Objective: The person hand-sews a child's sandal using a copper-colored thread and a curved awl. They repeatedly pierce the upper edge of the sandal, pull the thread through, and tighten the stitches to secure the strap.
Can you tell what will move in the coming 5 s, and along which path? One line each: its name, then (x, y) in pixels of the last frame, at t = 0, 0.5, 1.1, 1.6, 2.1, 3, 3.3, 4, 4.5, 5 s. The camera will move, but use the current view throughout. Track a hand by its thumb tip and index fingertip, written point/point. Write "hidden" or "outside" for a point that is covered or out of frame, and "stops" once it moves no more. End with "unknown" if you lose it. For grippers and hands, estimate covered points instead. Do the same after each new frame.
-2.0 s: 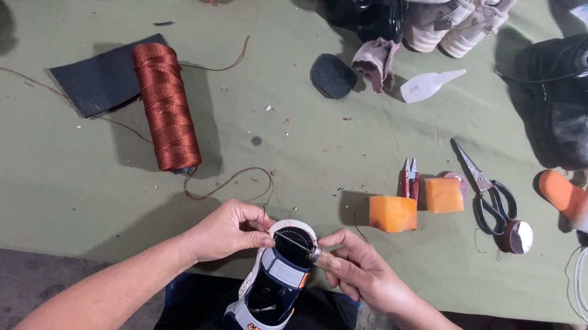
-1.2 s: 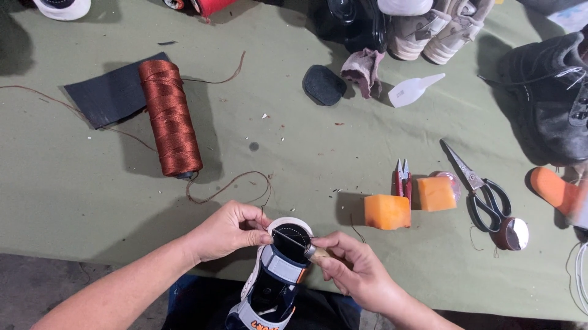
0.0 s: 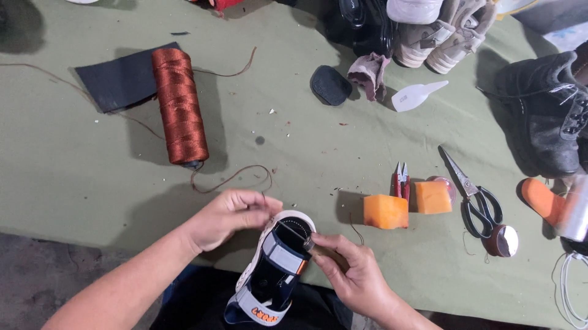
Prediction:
child's navy and white sandal: (273, 270) (268, 281) (271, 283) (271, 284) (266, 279) (263, 277) (265, 266) (273, 280) (294, 256) (297, 253)
wooden-handled awl: (316, 249) (321, 273) (320, 265) (320, 270) (318, 259) (324, 258) (335, 268) (368, 267) (362, 246) (362, 245)
strand of copper thread: (257, 167) (287, 190) (270, 177) (252, 195) (252, 195) (254, 192) (248, 188) (257, 192) (245, 188) (235, 181)
left hand: (268, 218)/(281, 209) (298, 209)/(289, 215) (259, 189)/(257, 177) (285, 271)/(317, 232) (290, 260)/(317, 249) (292, 261)/(317, 245) (282, 249)/(314, 220) (309, 265)/(298, 226) (309, 228)/(296, 194) (305, 204)/(300, 200)
right hand: (318, 258)/(311, 239) (316, 268)/(311, 250) (321, 271)/(317, 250) (318, 274)/(315, 253) (318, 275)/(317, 251) (322, 278)/(326, 261) (335, 288)/(332, 266) (348, 266)/(346, 244) (341, 243)/(342, 223) (342, 249)/(342, 228)

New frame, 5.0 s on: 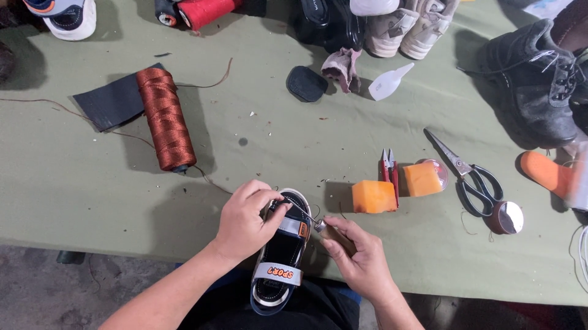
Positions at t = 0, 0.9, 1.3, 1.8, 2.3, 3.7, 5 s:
child's navy and white sandal: (281, 250) (282, 255) (283, 258) (286, 241) (294, 235) (283, 259) (283, 256)
wooden-handled awl: (326, 231) (337, 237) (388, 218) hidden hidden (410, 200) (410, 200)
strand of copper thread: (221, 188) (220, 190) (217, 191) (219, 187) (228, 188) (215, 192) (277, 177)
left hand: (285, 202)/(280, 198) (284, 214)/(282, 218) (289, 208)/(286, 216) (281, 203)/(298, 203) (295, 213)/(301, 208) (284, 214)/(287, 207) (271, 165)/(272, 164)
right hand: (326, 242)/(326, 222) (336, 246)/(334, 227) (378, 226)/(385, 210) (361, 187)/(371, 174) (318, 208)/(324, 183) (290, 209)/(292, 213) (290, 218)/(290, 215)

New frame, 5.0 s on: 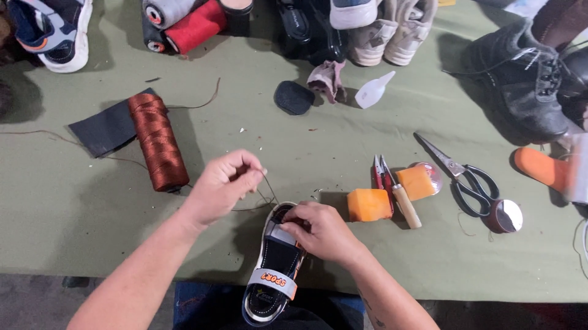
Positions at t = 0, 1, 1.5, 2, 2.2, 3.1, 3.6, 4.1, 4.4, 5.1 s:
strand of copper thread: (269, 186) (196, 204) (198, 200) (231, 181) (228, 183) (220, 161) (226, 157) (226, 160) (226, 161) (237, 205)
left hand: (260, 175)/(261, 174) (262, 212)/(281, 203) (267, 206)/(268, 214) (213, 177)/(217, 180) (222, 184)/(220, 176) (264, 210)/(272, 213) (266, 207)/(268, 213) (262, 206)/(261, 214) (259, 203)/(260, 211) (206, 197)/(209, 198)
right hand: (283, 226)/(283, 222) (410, 226)/(407, 223) (281, 255)/(298, 206) (291, 255)/(300, 216) (285, 264)/(299, 215) (298, 220)/(300, 220) (299, 220)/(304, 226) (305, 221)/(309, 230) (307, 220)/(311, 230) (360, 236)/(359, 239)

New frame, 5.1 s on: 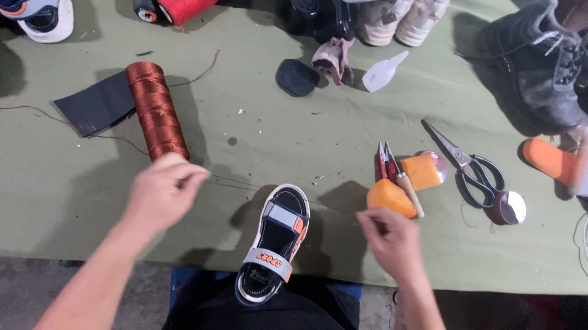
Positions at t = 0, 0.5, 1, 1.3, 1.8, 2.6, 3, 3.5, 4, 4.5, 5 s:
child's navy and white sandal: (274, 244) (274, 244) (272, 251) (268, 257) (262, 258) stops
wooden-handled awl: (406, 188) (406, 188) (421, 188) (464, 187) (326, 246) (312, 247) stops
strand of copper thread: (234, 181) (245, 212) (210, 179) stops
left hand: (203, 174)/(206, 176) (225, 191)/(221, 193) (273, 202)/(255, 216) (282, 210)/(259, 216) (260, 210)/(272, 208) (260, 212)/(273, 215) stops
right hand: (360, 218)/(359, 221) (431, 217)/(437, 204) (440, 218)/(442, 192) (465, 212)/(463, 195) (325, 254)/(309, 237) (306, 254)/(303, 229) (306, 254)/(305, 235) (305, 258)/(311, 240) (313, 250)/(306, 235) (313, 250)/(305, 239) (314, 252)/(305, 242)

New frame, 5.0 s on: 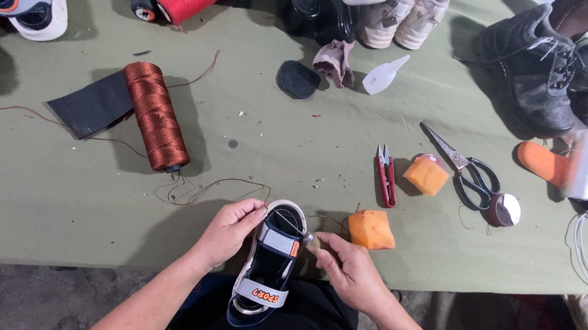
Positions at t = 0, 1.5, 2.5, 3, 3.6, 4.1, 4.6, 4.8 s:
child's navy and white sandal: (268, 261) (270, 271) (271, 273) (272, 271) (275, 264) (275, 266) (273, 268) (264, 268)
wooden-handled awl: (318, 246) (314, 247) (310, 246) (308, 245) (309, 240) (308, 243) stops
left hand: (265, 211)/(277, 219) (266, 228)/(275, 228) (266, 232)/(268, 234) (266, 232)/(264, 233) (270, 227)/(265, 229) (270, 229)/(266, 229) (267, 229)/(272, 224) (258, 202)/(272, 206)
right hand: (319, 251)/(310, 241) (316, 248)/(306, 246) (310, 244)/(308, 245) (308, 252)/(306, 241) (309, 249)/(308, 233) (309, 243)/(307, 242) (310, 242)/(306, 238) (306, 246)/(303, 240)

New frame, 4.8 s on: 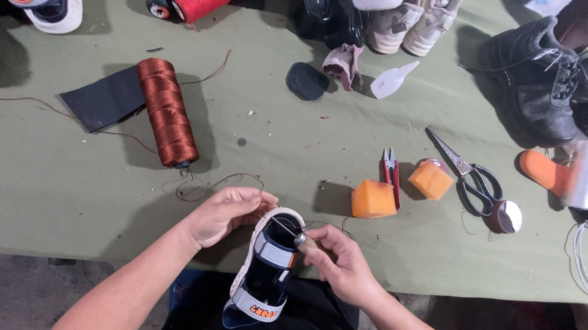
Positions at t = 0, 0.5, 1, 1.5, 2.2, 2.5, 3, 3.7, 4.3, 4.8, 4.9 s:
child's navy and white sandal: (266, 269) (264, 270) (265, 269) (264, 268) (261, 276) (261, 276) (254, 277) stops
wooden-handled awl: (307, 245) (309, 246) (313, 247) (313, 246) (310, 251) (309, 252) (303, 255) (305, 264) (309, 272) stops
strand of copper thread: (241, 174) (262, 169) (259, 194) (239, 176) stops
left hand: (263, 203)/(276, 207) (287, 204)/(284, 209) (252, 170)/(249, 175) (253, 213)/(247, 208) (283, 249)/(308, 229) (281, 249)/(307, 231) (275, 249)/(301, 236) (273, 252)/(300, 239) (276, 254)/(303, 243) stops
right hand: (309, 248)/(306, 242) (311, 252)/(308, 243) (315, 253)/(310, 242) (314, 252)/(309, 241) (310, 259)/(306, 247) (310, 259)/(305, 247) (306, 262)/(301, 248) (307, 271)/(304, 258) (313, 273)/(309, 267) stops

